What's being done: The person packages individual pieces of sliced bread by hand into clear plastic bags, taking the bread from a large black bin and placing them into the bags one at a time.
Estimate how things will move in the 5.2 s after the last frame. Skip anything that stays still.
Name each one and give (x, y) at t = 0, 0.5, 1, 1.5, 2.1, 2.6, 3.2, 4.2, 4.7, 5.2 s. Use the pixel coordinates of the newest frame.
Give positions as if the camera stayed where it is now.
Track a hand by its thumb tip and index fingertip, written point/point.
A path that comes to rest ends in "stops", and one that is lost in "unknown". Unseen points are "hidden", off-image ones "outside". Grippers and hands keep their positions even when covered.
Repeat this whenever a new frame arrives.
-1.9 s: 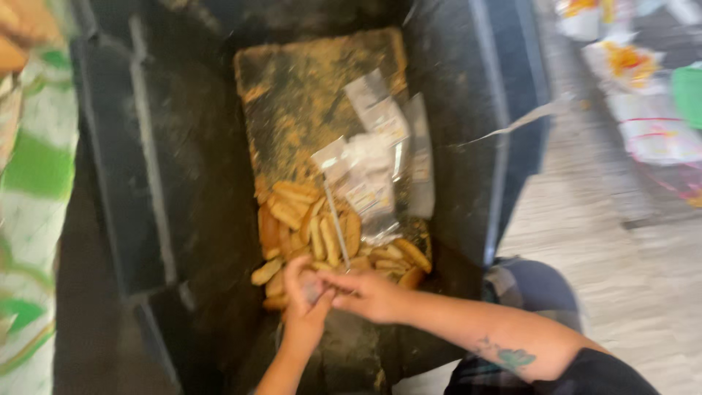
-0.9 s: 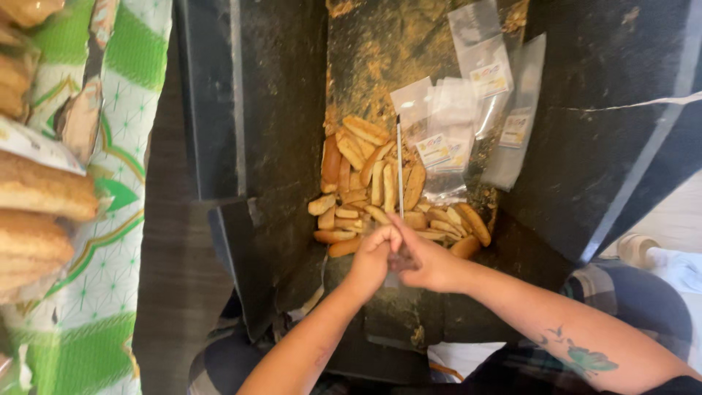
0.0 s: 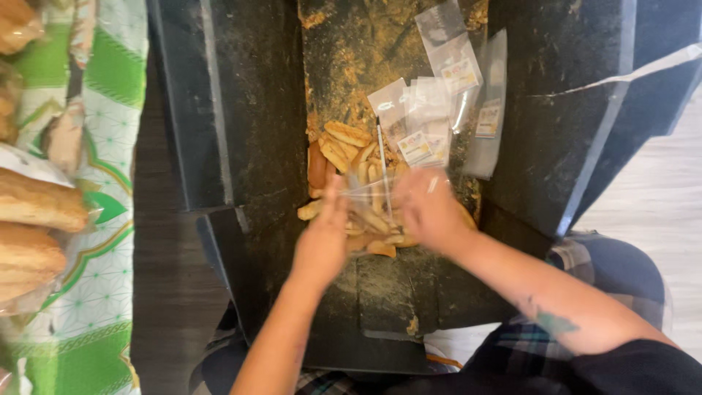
large clear plastic bag with white label: (375, 200) (411, 220) (451, 244) (486, 265) (486, 272) (482, 274) (482, 271) (400, 216) (394, 213) (484, 293)
left hand: (343, 237)/(349, 196) (435, 290)/(456, 243) (366, 252)/(351, 190) (373, 244)/(357, 195) (389, 289)/(378, 205) (398, 271)/(394, 209) (376, 256)/(385, 203) (295, 222)/(301, 179) (287, 216)/(290, 174) (403, 300)/(393, 218)
right hand: (408, 211)/(405, 213) (373, 226)/(362, 218) (394, 219)/(366, 205) (375, 261)/(370, 245) (373, 265)/(371, 251) (370, 262)/(370, 251) (370, 266)/(368, 256) (451, 171)/(459, 151) (435, 246)/(419, 236) (383, 292)/(376, 259)

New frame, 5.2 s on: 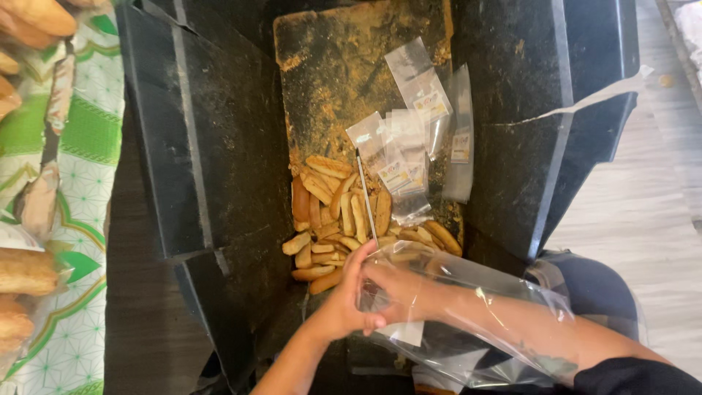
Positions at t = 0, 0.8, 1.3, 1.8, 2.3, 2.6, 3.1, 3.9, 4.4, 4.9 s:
large clear plastic bag with white label: (466, 313) (475, 306) (415, 264) (253, 169) (257, 156) (252, 161) (278, 169) (281, 183) (275, 185) (285, 173)
white pen with black tip: (365, 195) (365, 195) (365, 195) (365, 195) (361, 183) (388, 142) (391, 179) stops
left hand: (384, 327)/(373, 243) (377, 296)/(369, 237) (324, 277)/(310, 216) (193, 250)/(203, 212) (198, 233)/(215, 204) (200, 231)/(216, 202) (209, 231)/(222, 201) (204, 239)/(217, 201) (203, 242)/(217, 205) (219, 235)/(230, 206)
right hand: (369, 319)/(360, 286) (362, 298)/(362, 293) (410, 283)/(382, 263) (382, 212)/(383, 211) (375, 213)/(375, 208) (384, 171)/(388, 161) (343, 228)/(342, 211) (335, 264)/(330, 249) (323, 256)/(316, 232) (350, 244)/(349, 216)

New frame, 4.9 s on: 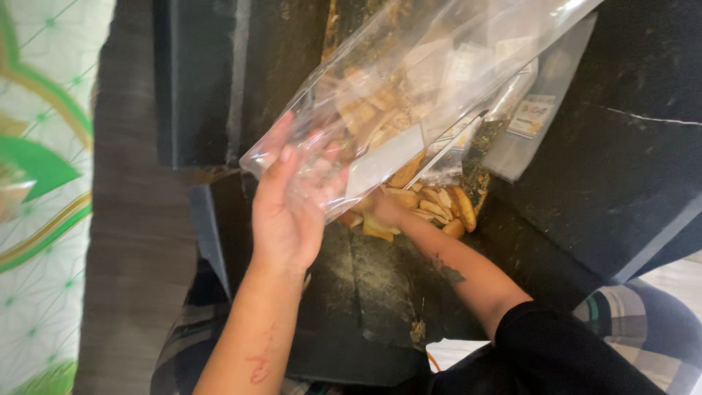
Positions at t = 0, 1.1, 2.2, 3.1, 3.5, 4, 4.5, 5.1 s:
large clear plastic bag with white label: (400, 99) (399, 88) (364, 65) (362, 120) (391, 173) (404, 237) (447, 268) (447, 251)
handful of toasted bread slices: hidden hidden (357, 229) (547, 182) (579, 190) (469, 265) (414, 266) (432, 260)
left hand: (286, 154)/(290, 115) (282, 141)/(285, 111) (271, 147)/(279, 117) (292, 160)/(271, 121) (293, 157)/(311, 144) (307, 172)/(317, 173) (359, 250)/(359, 194) (341, 225)/(353, 185)
right hand: (361, 205)/(367, 174) (366, 165)/(366, 152) (362, 239)/(347, 209) (573, 217)/(527, 175) (584, 220)/(564, 146) (484, 291)/(459, 242) (436, 300)/(402, 257) (448, 322)/(426, 237)

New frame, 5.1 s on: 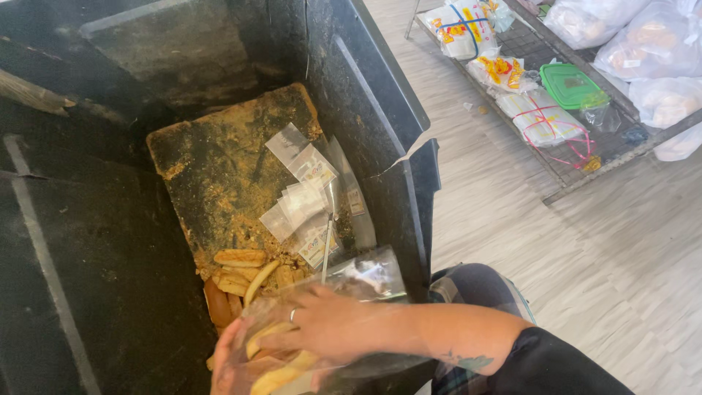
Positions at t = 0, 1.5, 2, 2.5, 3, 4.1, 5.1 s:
large clear plastic bag with white label: (318, 324) (320, 348) (322, 348) (344, 342) (333, 336) (303, 296) (252, 270)
handful of toasted bread slices: (276, 354) (287, 371) (287, 371) (310, 359) (286, 345) (269, 315) (201, 315)
left hand: (229, 366)/(240, 321) (207, 353)/(252, 326) (215, 348)/(259, 328) (256, 360)/(274, 324) (246, 357)/(258, 319) (189, 370)/(212, 314) (118, 390)/(146, 332)
right hand: (320, 389)/(260, 343) (312, 378)/(259, 350) (311, 370)/(272, 341) (334, 363)/(276, 346) (330, 369)/(268, 362) (351, 210)/(346, 199) (361, 281)/(368, 265)

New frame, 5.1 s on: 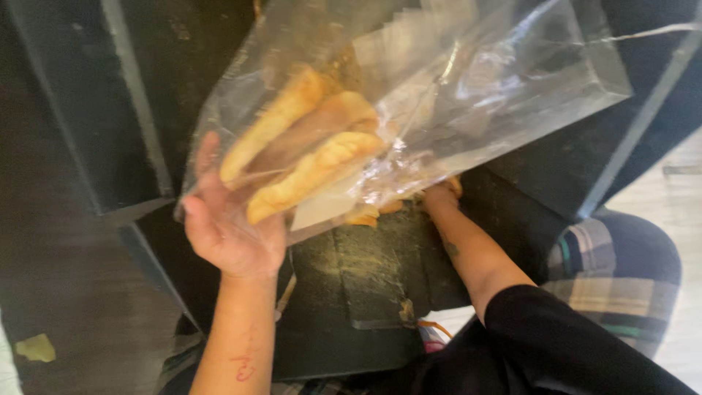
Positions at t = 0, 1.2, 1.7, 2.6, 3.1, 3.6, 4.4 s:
large clear plastic bag with white label: (395, 115) (328, 110) (311, 128) (315, 120) (321, 111) (335, 111) (311, 113)
handful of toasted bread slices: (302, 148) (267, 119) (263, 136) (263, 132) (259, 127) (276, 129) (268, 124)
left hand: (182, 201)/(220, 138) (119, 206)/(167, 132) (122, 225)/(162, 145) (125, 221)/(165, 142) (121, 221)/(160, 141) (139, 214)/(175, 138) (144, 203)/(173, 136)
right hand: (418, 188)/(433, 175) (320, 197)/(318, 167) (335, 204)/(333, 170) (321, 220)/(312, 179) (347, 247)/(347, 205) (348, 221)/(333, 184) (347, 167)/(357, 131)

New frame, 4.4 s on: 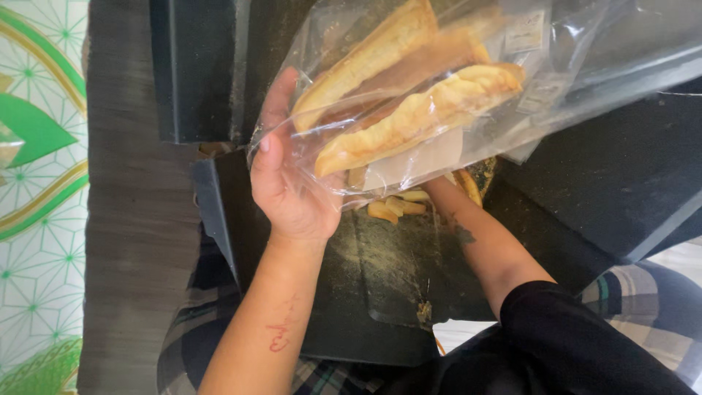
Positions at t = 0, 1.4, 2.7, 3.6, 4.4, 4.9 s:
large clear plastic bag with white label: (455, 93) (456, 115) (423, 175) (418, 183) (416, 207) (430, 218)
handful of toasted bread slices: (404, 93) (387, 136) (389, 175) (379, 183) (381, 198) (400, 197)
handful of toasted bread slices: hidden (413, 210) (627, 180) (693, 221) outside (675, 254)
left hand: (266, 141)/(294, 82) (284, 161)/(306, 101) (318, 151)/(349, 131) (311, 142)/(357, 139) (319, 148)/(369, 151) (339, 162)/(376, 145)
right hand: (386, 164)/(403, 131) (397, 205)/(389, 177) (642, 229)/(640, 138) (688, 262)/outside outside (694, 272)/(679, 239)

